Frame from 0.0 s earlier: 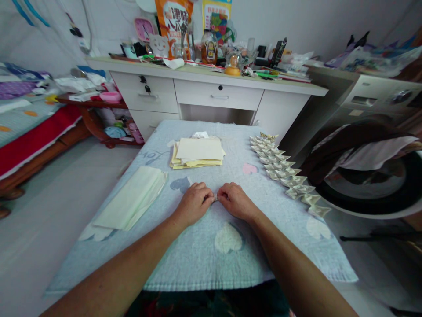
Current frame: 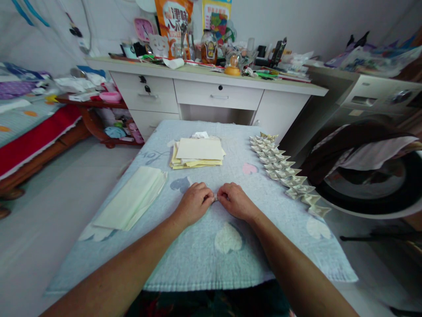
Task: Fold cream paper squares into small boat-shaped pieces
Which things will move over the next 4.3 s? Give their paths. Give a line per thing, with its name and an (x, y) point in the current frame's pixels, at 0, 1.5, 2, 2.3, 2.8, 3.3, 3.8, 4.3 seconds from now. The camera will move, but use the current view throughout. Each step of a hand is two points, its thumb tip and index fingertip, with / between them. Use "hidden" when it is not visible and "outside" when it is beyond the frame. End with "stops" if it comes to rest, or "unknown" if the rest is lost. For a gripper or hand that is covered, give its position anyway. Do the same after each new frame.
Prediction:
left hand: (214, 198)/(212, 202) (214, 198)/(210, 197) (214, 202)/(215, 201) (214, 200)/(215, 198) (215, 198)/(217, 191) (216, 196)/(214, 196) stops

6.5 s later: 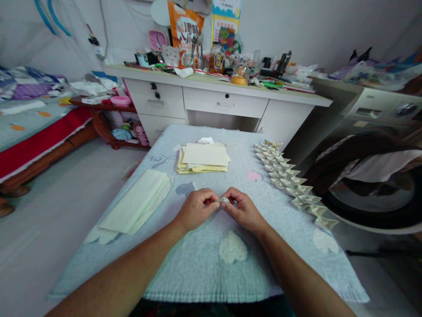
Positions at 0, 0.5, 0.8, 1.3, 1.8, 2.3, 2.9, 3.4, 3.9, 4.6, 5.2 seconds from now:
left hand: (219, 203)/(218, 207) (219, 204)/(219, 199) (220, 201)/(220, 204) (222, 203)/(222, 202) (221, 203)/(220, 201) (218, 202)/(218, 204) (217, 202)/(217, 202) (217, 201)/(219, 198) (216, 200)/(220, 202) (214, 197)/(216, 199) (214, 191)/(213, 194)
right hand: (222, 203)/(224, 205) (224, 203)/(222, 202) (223, 203)/(222, 201) (222, 202)/(223, 206) (221, 203)/(222, 207) (216, 207)/(222, 214) (219, 204)/(220, 207) (221, 203)/(221, 205) (221, 207)/(218, 202) (223, 200)/(222, 202) (229, 195)/(227, 196)

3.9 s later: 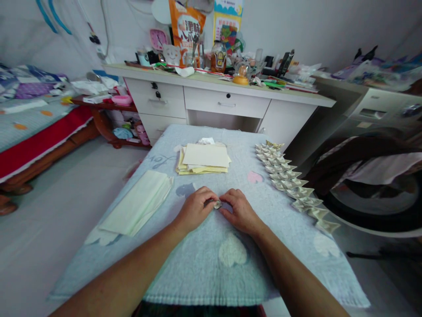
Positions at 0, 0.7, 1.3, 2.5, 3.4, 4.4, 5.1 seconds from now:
folded cream paper boat: (218, 204) (218, 203) (220, 197) (220, 196) (219, 198) stops
left hand: (216, 202)/(219, 204) (214, 199)/(215, 201) (214, 193)/(213, 195) (217, 198)/(217, 195) (219, 200)/(217, 202) (219, 201)/(216, 204) (216, 198)/(216, 201)
right hand: (221, 209)/(218, 203) (223, 202)/(222, 204) (229, 197)/(227, 198) (229, 194)/(229, 196) (220, 200)/(222, 205) stops

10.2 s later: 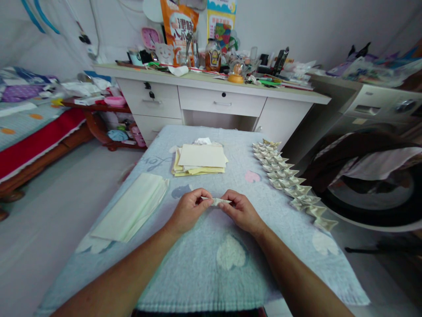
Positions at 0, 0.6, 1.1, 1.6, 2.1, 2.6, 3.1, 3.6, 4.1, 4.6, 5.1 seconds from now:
left hand: (213, 200)/(212, 202) (217, 207)/(221, 200) (217, 208)/(218, 196) (217, 207)/(219, 197) (217, 207)/(220, 198) (214, 204)/(219, 199) (215, 204)/(216, 202) (213, 199)/(212, 197) (213, 198)/(214, 198) (214, 198)/(214, 198) (214, 198)/(210, 202)
right hand: (219, 204)/(221, 209) (217, 206)/(221, 208) (219, 206)/(221, 206) (218, 204)/(221, 207) (220, 205)/(221, 207) (221, 202)/(220, 205) (218, 205)/(222, 202) (221, 203)/(219, 200) (221, 204)/(217, 196) (220, 206)/(215, 198) (223, 203)/(219, 201)

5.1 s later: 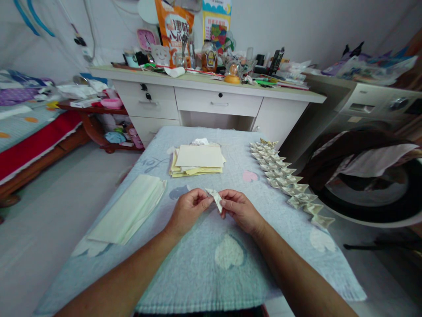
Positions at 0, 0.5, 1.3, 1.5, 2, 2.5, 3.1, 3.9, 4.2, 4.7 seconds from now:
folded cream paper boat: (216, 199) (219, 203) (217, 201) (216, 202) (215, 203) (265, 184) (282, 191) stops
left hand: (211, 198)/(207, 202) (210, 200)/(215, 198) (211, 201)/(214, 198) (212, 202)/(215, 200) (211, 205)/(215, 203) (212, 206)/(215, 199) (211, 207)/(215, 203) (212, 208)/(215, 204) (205, 199)/(209, 198) (191, 186)/(192, 178)
right hand: (220, 203)/(216, 201) (223, 200)/(222, 200) (220, 203)/(220, 202) (220, 202)/(218, 204) (220, 204)/(217, 206) (269, 183)/(267, 188) (283, 190)/(281, 192) (242, 204)/(241, 201) (221, 198)/(220, 195) (203, 168)/(196, 167)

